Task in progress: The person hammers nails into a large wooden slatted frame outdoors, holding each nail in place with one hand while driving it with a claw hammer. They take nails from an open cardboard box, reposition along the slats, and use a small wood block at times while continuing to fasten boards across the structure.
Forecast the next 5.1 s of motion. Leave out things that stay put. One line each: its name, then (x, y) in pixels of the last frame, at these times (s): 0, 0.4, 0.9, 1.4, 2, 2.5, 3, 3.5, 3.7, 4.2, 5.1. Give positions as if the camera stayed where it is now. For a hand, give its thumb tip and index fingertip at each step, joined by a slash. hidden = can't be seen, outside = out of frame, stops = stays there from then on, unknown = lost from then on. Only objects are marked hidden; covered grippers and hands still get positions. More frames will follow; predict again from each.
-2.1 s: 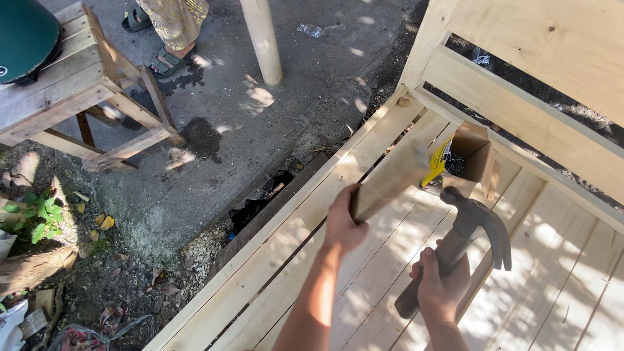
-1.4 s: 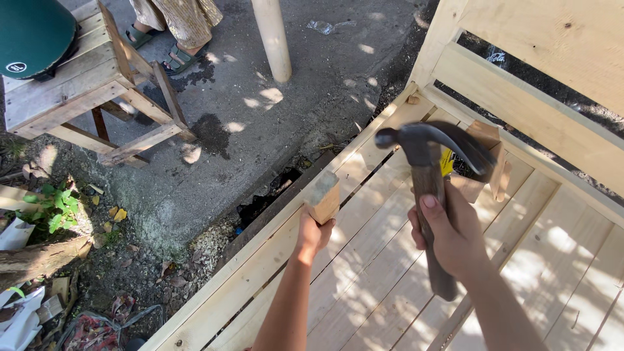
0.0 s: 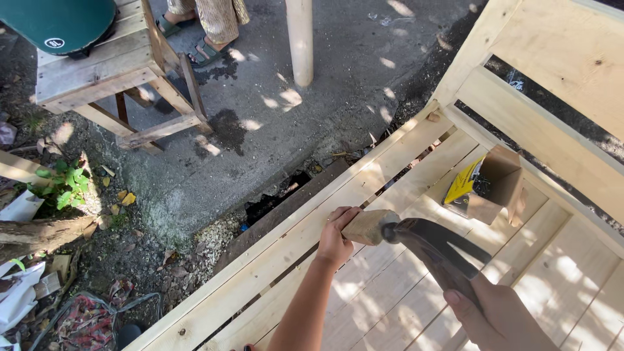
claw hammer: (453, 268) (453, 270) (509, 279) (466, 288) (413, 241) (410, 213) (410, 188) (398, 205) (399, 195) (401, 191) (462, 159)
tapered wood block: (367, 227) (372, 227) (379, 229) (383, 232) (377, 241) (377, 242) (377, 240) (378, 238) (378, 237) (377, 237) (350, 225)
left hand: (345, 235)/(360, 212) (349, 230)/(365, 206) (376, 229)/(381, 210) (386, 233)/(387, 213) (388, 247)/(381, 224) (389, 245)/(382, 224) (390, 245)/(381, 223) (387, 242)/(382, 220) (388, 243)/(381, 219) (388, 240)/(380, 220) (354, 225)/(344, 205)
right hand: (454, 296)/(463, 290) (447, 292)/(461, 302) (491, 309)/(481, 278) (452, 306)/(451, 269) (402, 237)/(409, 244) (402, 211)/(405, 219) (404, 200)/(404, 202) (386, 200)/(392, 202) (395, 197)/(402, 201) (394, 196)/(400, 200) (452, 143)/(450, 165)

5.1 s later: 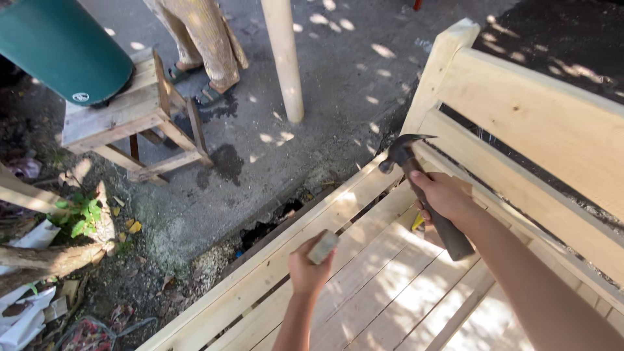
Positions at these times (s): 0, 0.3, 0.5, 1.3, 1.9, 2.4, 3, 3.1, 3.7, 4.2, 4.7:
claw hammer: (424, 187) (484, 184) (506, 197) (512, 226) (527, 247) (410, 218) (419, 249) (417, 249) (423, 255) stops
tapered wood block: (322, 248) (339, 199) (412, 271) (466, 285) stops
left hand: (333, 249)/(324, 230) (345, 201)/(333, 196) (411, 251)/(395, 237) (418, 213)/(421, 212) (432, 219)/(435, 219) (392, 157)/(384, 155) (408, 192)/(412, 190) (403, 195)/(405, 193) (398, 196)/(404, 191) (384, 221)/(386, 218) (378, 243)/(381, 231)
right hand: (414, 173)/(415, 193) (470, 175)/(471, 186) (486, 196)/(491, 196) (498, 234)/(501, 228) (509, 252)/(518, 253) (399, 219)/(412, 208) (404, 252)/(433, 251) (405, 252)/(434, 250) (410, 256)/(443, 251) stops

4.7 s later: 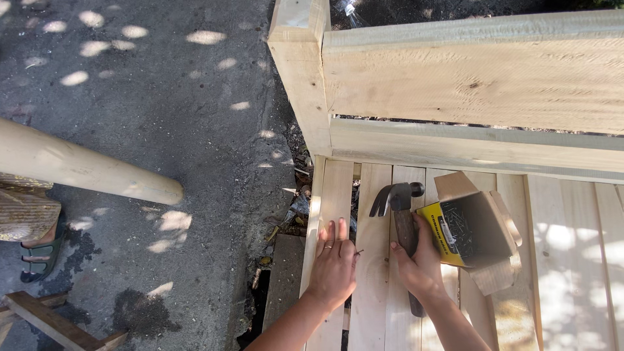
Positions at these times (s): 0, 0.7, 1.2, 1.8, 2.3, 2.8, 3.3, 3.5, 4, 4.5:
claw hammer: (405, 232) (407, 232) (408, 232) (408, 234) (405, 235) (405, 236) (406, 236) (406, 236) (409, 240) (389, 219)
small metal nail: (359, 253) (372, 264) (351, 213) (336, 193) (331, 166) (336, 166) (336, 165) (337, 166) (340, 167) (343, 165)
left hand: (355, 256)/(349, 241) (367, 264)/(366, 256) (356, 215)/(353, 213) (340, 198)/(340, 188) (333, 168)/(331, 167) (337, 167)/(334, 168) (336, 168)/(335, 168) (336, 168)/(336, 169) (341, 168)/(339, 167) (344, 168)/(342, 165)
right hand: (395, 244)/(416, 215) (396, 243)/(416, 214) (396, 242)/(417, 212) (396, 243)/(416, 214) (395, 246)/(416, 218) (394, 248)/(415, 219) (394, 248)/(416, 218) (395, 249)/(417, 219) (394, 246)/(408, 223) (378, 215)/(381, 219)

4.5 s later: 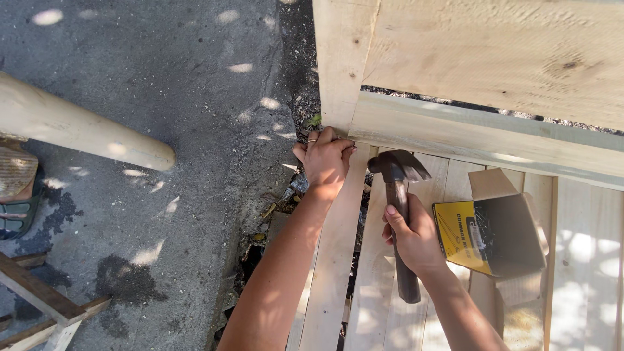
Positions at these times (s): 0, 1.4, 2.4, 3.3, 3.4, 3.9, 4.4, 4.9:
claw hammer: (399, 210) (395, 216) (395, 216) (393, 188) (387, 183) (403, 199) (393, 242) (390, 248)
left hand: (353, 150)/(352, 146) (349, 151)/(344, 148) (351, 152)/(345, 148) (355, 152)/(354, 148) (353, 150)/(354, 148) (357, 151)/(354, 147) (366, 187)/(310, 146) (366, 184)/(318, 153)
right hand: (388, 205)/(389, 209) (383, 215)/(388, 213) (382, 213)/(389, 216) (378, 189)/(391, 181) (374, 185)/(384, 182) (389, 198)/(398, 201) (390, 259)/(407, 237) (388, 263)/(403, 238)

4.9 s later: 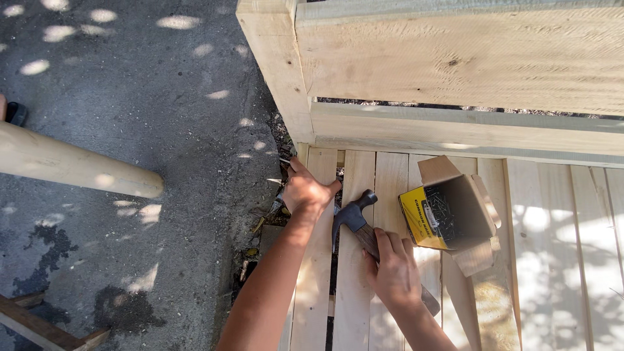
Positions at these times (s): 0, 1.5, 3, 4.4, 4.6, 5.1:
claw hammer: (371, 242) (382, 244) (383, 238) (447, 229) (428, 224) (445, 201)
tapered wood block: (493, 307) (606, 248) (382, 179) (362, 173) (358, 172) (338, 178)
left hand: (341, 184)/(293, 161) (352, 207)/(348, 196) (368, 191)/(365, 162) (360, 181)/(353, 159) (362, 180)/(352, 154) (351, 179)/(336, 145)
right hand: (367, 255)/(378, 229) (590, 242)/outside (374, 267)/(402, 232) (432, 251)/(431, 252) (417, 245)/(416, 251) (429, 226)/(423, 220)

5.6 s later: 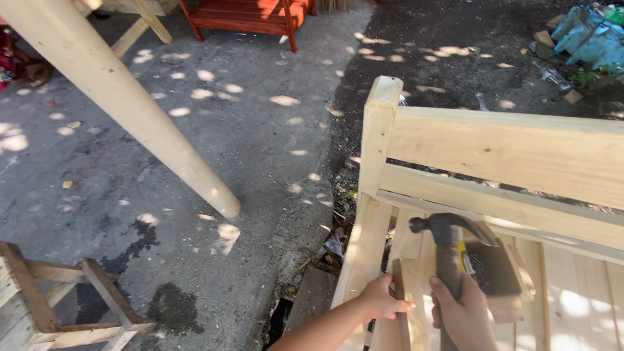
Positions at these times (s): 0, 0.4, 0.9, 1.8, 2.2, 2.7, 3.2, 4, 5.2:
claw hammer: (449, 265) (423, 265) (425, 261) (418, 236) (421, 235) (402, 228) (402, 225) stops
left hand: (412, 306)/(403, 288) (380, 256)/(348, 218) (395, 249)/(360, 219) (398, 240)/(362, 218) (397, 240)/(361, 217) (399, 242)/(363, 219) (399, 240)/(363, 217) (398, 238)/(359, 212) (351, 218)/(347, 215)
right hand: (433, 279)/(439, 284) (414, 264)/(418, 273) (415, 262)/(421, 266) (406, 247)/(419, 242) (409, 247)/(423, 238) (402, 239)/(415, 237) (399, 238)/(413, 238) (400, 237)/(415, 238) (395, 236)/(408, 232)

